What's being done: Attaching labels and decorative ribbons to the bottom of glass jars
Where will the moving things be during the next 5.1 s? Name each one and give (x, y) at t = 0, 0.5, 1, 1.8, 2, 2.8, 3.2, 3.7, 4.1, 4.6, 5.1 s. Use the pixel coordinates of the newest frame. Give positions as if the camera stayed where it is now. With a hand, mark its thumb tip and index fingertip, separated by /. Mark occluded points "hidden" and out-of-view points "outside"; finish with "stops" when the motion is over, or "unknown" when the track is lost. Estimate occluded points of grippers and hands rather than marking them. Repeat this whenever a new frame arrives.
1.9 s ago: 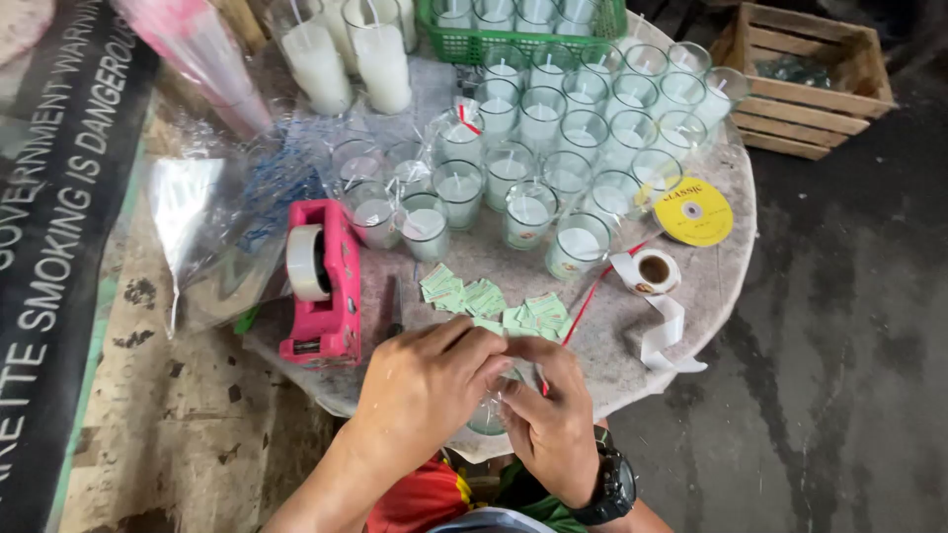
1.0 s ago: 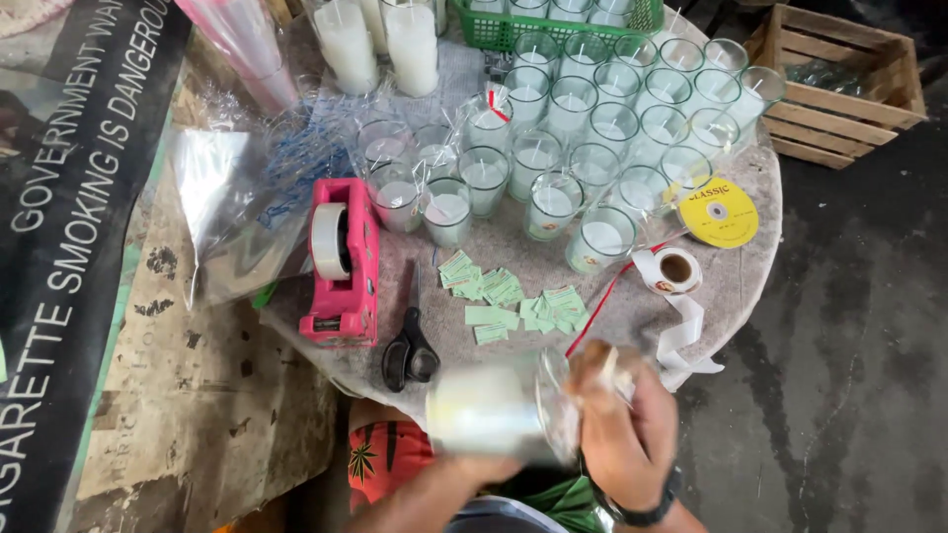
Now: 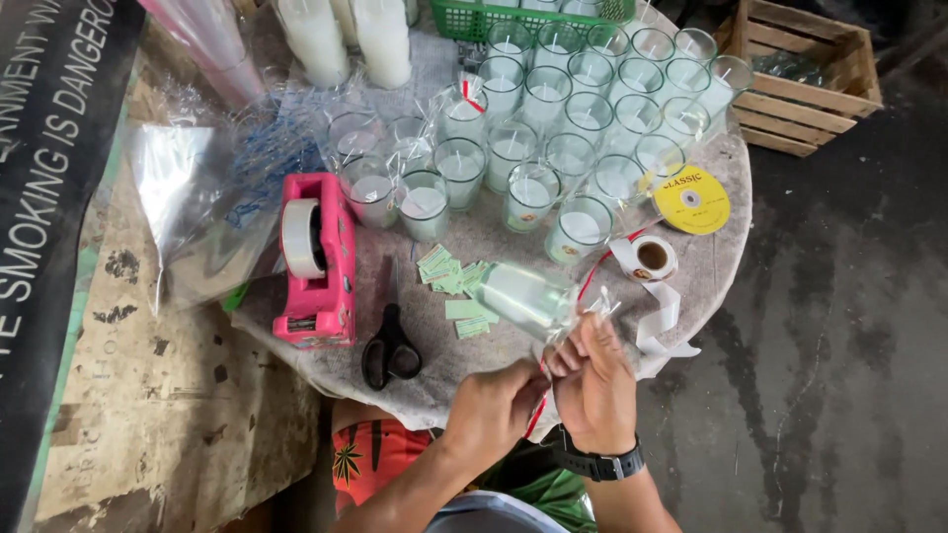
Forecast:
cellophane-wrapped glass candle: (526, 301) (498, 341) (506, 342) (505, 345) (508, 339) (506, 349) (509, 335) (514, 349) stops
left hand: (542, 381)/(535, 385) (520, 410)/(528, 421) (514, 400)/(493, 414) (501, 406)/(491, 419) (501, 391)/(488, 406) (518, 351)/(509, 321) (517, 364)/(517, 360) (515, 315)/(508, 308) (511, 328)/(502, 332) (520, 324)/(507, 335) (489, 318)/(466, 324)
right hand: (587, 318)/(583, 326) (528, 348)/(530, 362) (518, 326)/(543, 337) (511, 326)/(509, 343) (536, 336)/(543, 303) (523, 333)/(514, 342) (525, 326)/(516, 325) (531, 336)/(523, 330) (532, 333)/(522, 332) (533, 352)/(525, 351) (604, 367)/(592, 401)

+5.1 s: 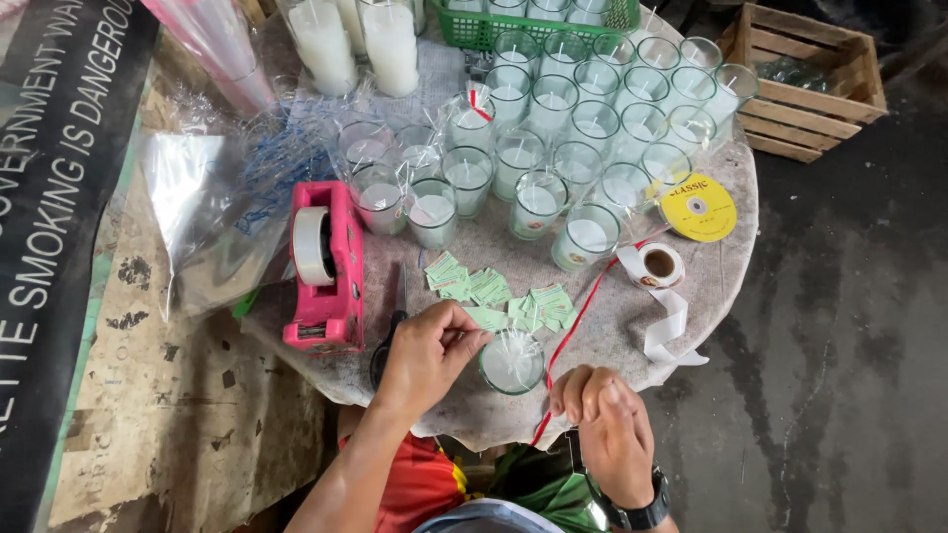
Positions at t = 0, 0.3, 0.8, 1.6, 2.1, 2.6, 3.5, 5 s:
cellophane-wrapped glass candle: (511, 363) (511, 363) (511, 363) (511, 363) (520, 366) (523, 376) (524, 379) (515, 369)
black-handled scissors: (396, 329) (396, 329) (396, 329) (396, 329) (396, 329) (396, 329) (396, 329) (399, 369)
left hand: (488, 333)/(466, 339) (490, 323)/(466, 326) (406, 329)/(409, 334) (495, 317)/(506, 330) (517, 349)/(494, 341) (536, 354)/(516, 347) (527, 348)/(519, 360) (390, 408)/(378, 355)
right hand: (604, 386)/(592, 421) (573, 427)/(560, 457) (663, 421)/(637, 414) (539, 396)/(524, 381) (537, 344)/(537, 371) (529, 356)/(546, 364) (529, 371)/(534, 362) (491, 409)/(481, 362)

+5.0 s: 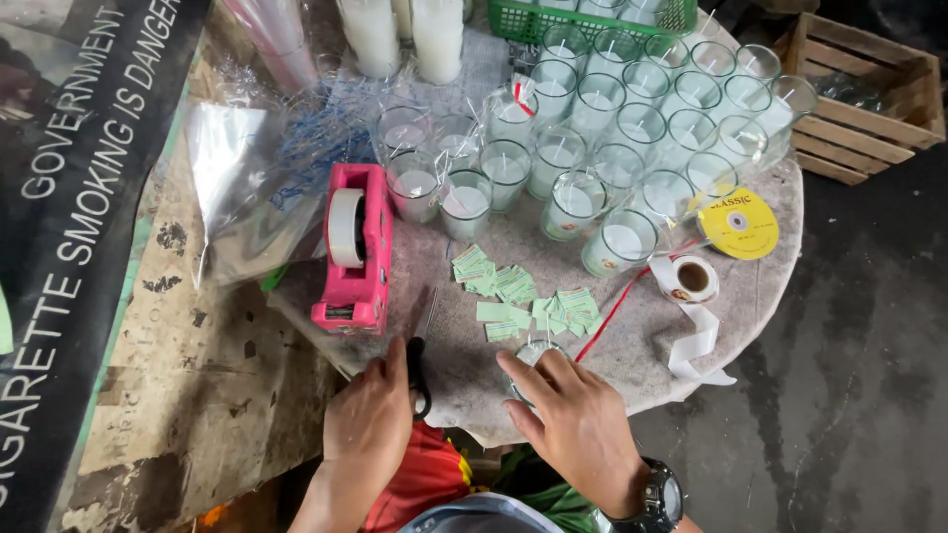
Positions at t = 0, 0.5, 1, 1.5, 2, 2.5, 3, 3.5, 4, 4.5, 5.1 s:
black-handled scissors: (416, 355) (426, 417) (449, 463) (499, 459) (510, 456) (519, 445) (424, 344) (440, 318) stops
red ribbon: (604, 323) (604, 323) (604, 323) (604, 323) (604, 323) (604, 323) (604, 323) (599, 338) (607, 338) (615, 333) (598, 352)
yellow ribbon spool: (738, 222) (738, 222) (738, 222) (738, 222) (738, 222) (738, 222) (738, 222) (738, 222) (739, 220) (734, 241) (735, 249)
left hand: (404, 393)/(396, 339) (424, 452)/(436, 428) (457, 442)/(466, 469) outside/(491, 494) (500, 529)/(480, 493) (501, 524)/(500, 489) (424, 382)/(409, 328) outside/(549, 508) outside/(608, 496) (526, 481)/(522, 439) (495, 458)/(489, 409)
right hand: (507, 405)/(501, 357) (554, 394)/(541, 391) (539, 387)/(532, 374) (590, 379)/(579, 387) (604, 383)/(589, 386) (645, 376)/(619, 403) (665, 461)/(671, 445) (520, 450)/(525, 463) outside/(544, 492) (648, 489)/(641, 465) (551, 478)/(549, 477)

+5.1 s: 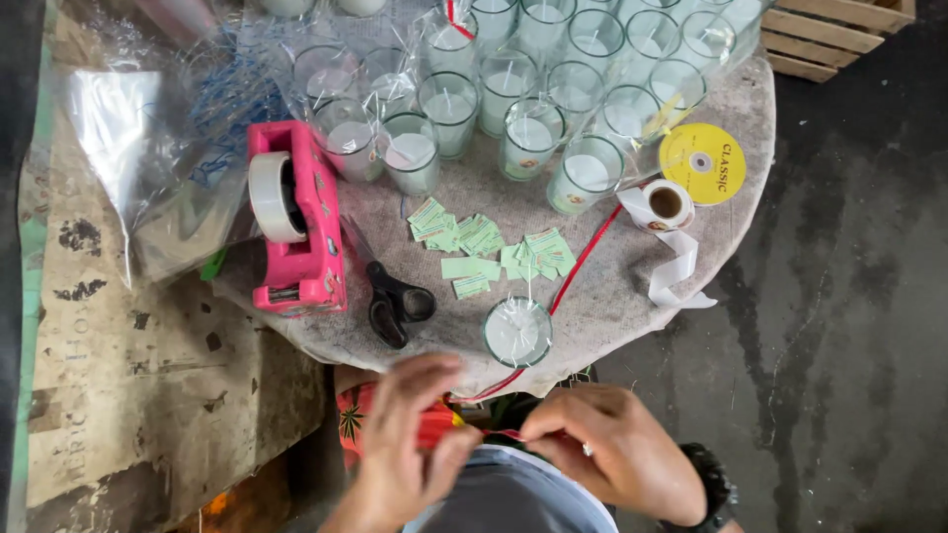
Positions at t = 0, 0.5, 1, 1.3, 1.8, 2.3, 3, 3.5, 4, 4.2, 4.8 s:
red ribbon: (548, 318) (597, 355) (596, 363) (601, 341) (532, 342) (516, 315) (536, 331) (534, 327) (536, 326) (534, 325) (521, 348)
left hand: (469, 429)/(457, 379) (474, 300)/(471, 299) (476, 311)/(468, 313) (513, 360)/(503, 354) (523, 364)/(520, 364) (517, 314)/(504, 305) (521, 324)/(524, 332) (518, 320)/(524, 329) (507, 358)/(492, 369) (510, 363)/(489, 378) (522, 376)/(497, 376)
right hand: (530, 441)/(528, 440) (558, 275)/(542, 274) (547, 290)/(545, 288) (562, 334)/(562, 335) (549, 337)/(509, 308) (539, 320)/(540, 321) (551, 324)/(541, 323) (543, 335)/(546, 327) (558, 318)/(557, 321) (556, 312)/(559, 301) (532, 327)/(536, 309)

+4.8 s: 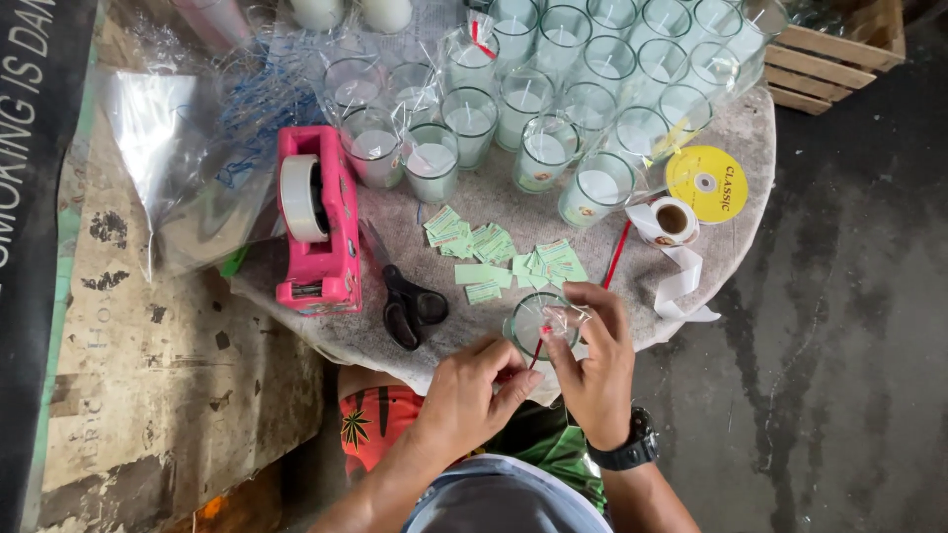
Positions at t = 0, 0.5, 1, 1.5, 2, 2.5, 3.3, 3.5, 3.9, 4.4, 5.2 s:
black-handled scissors: (401, 292) (401, 292) (401, 292) (400, 310) (401, 364) (533, 425) (518, 394) (452, 363) (480, 313) (503, 298) (501, 292)
red ribbon: (539, 346) (545, 347) (554, 345) (554, 345) (583, 326) (611, 319) (655, 282) stops
left hand: (537, 375)/(513, 375) (550, 393)/(532, 396) (464, 334)/(450, 332) (399, 348)/(382, 330) (420, 406)/(420, 353) (530, 480)/(546, 418) (520, 444)/(533, 367) (419, 397)/(456, 330) (444, 333)/(470, 291) (469, 319)/(487, 289) (469, 323)/(485, 285)
right hand: (550, 327)/(554, 311) (552, 312)/(544, 312) (571, 362)/(599, 301) (572, 352)/(594, 301) (583, 345)/(576, 337) (608, 347)/(601, 348) (598, 316)/(602, 271) (573, 316)/(558, 270) (578, 309)/(562, 295) (574, 303)/(583, 301) (587, 299)/(595, 297)

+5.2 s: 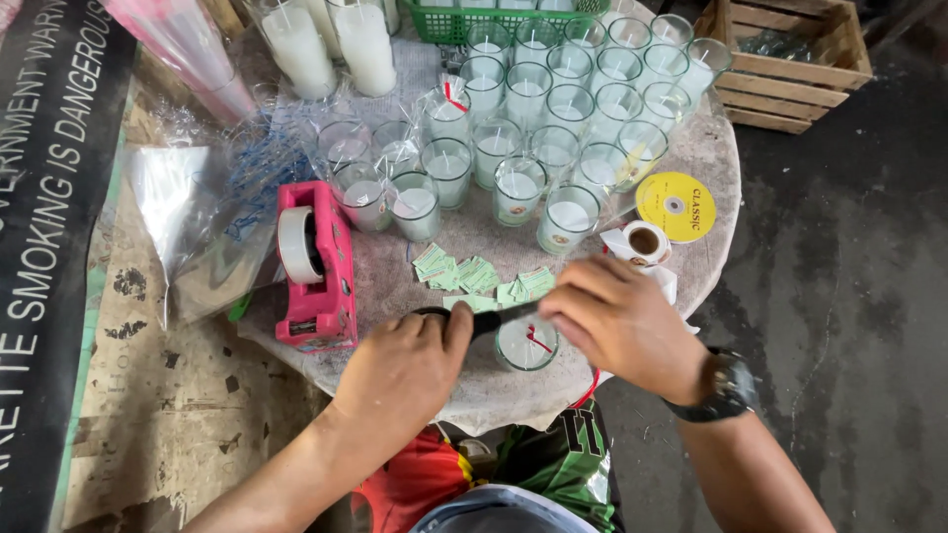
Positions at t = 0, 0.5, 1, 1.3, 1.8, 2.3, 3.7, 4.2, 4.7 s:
cellophane-wrapped glass candle: (526, 339) (526, 339) (517, 333) (494, 259) (423, 28) (389, 84) (398, 100) stops
black-handled scissors: (481, 320) (404, 338) (422, 318) (411, 332) (414, 315) (423, 310) (412, 330) stops
red ribbon: (591, 385) (591, 385) (591, 385) (591, 385) (591, 385) (591, 385) (591, 385) (591, 385) (597, 313)
pink bundle in clear plastic: (190, 53) (190, 53) (190, 53) (190, 53) (190, 53) (190, 53) (157, 17) (160, 22) (142, 13)
left hand: (444, 348)/(456, 312) (406, 374)/(382, 355) (429, 371)/(398, 330) (454, 373)/(428, 330) (433, 369)/(418, 343) (430, 368)/(420, 349) (268, 111)/(268, 120) (281, 141)/(287, 146) (121, 1)/(129, 2)
right hand: (542, 317)/(548, 314) (658, 415)/(658, 357) (501, 362)/(528, 286) (474, 286)/(496, 215) (427, 62)/outside (371, 110)/(399, 75) unknown

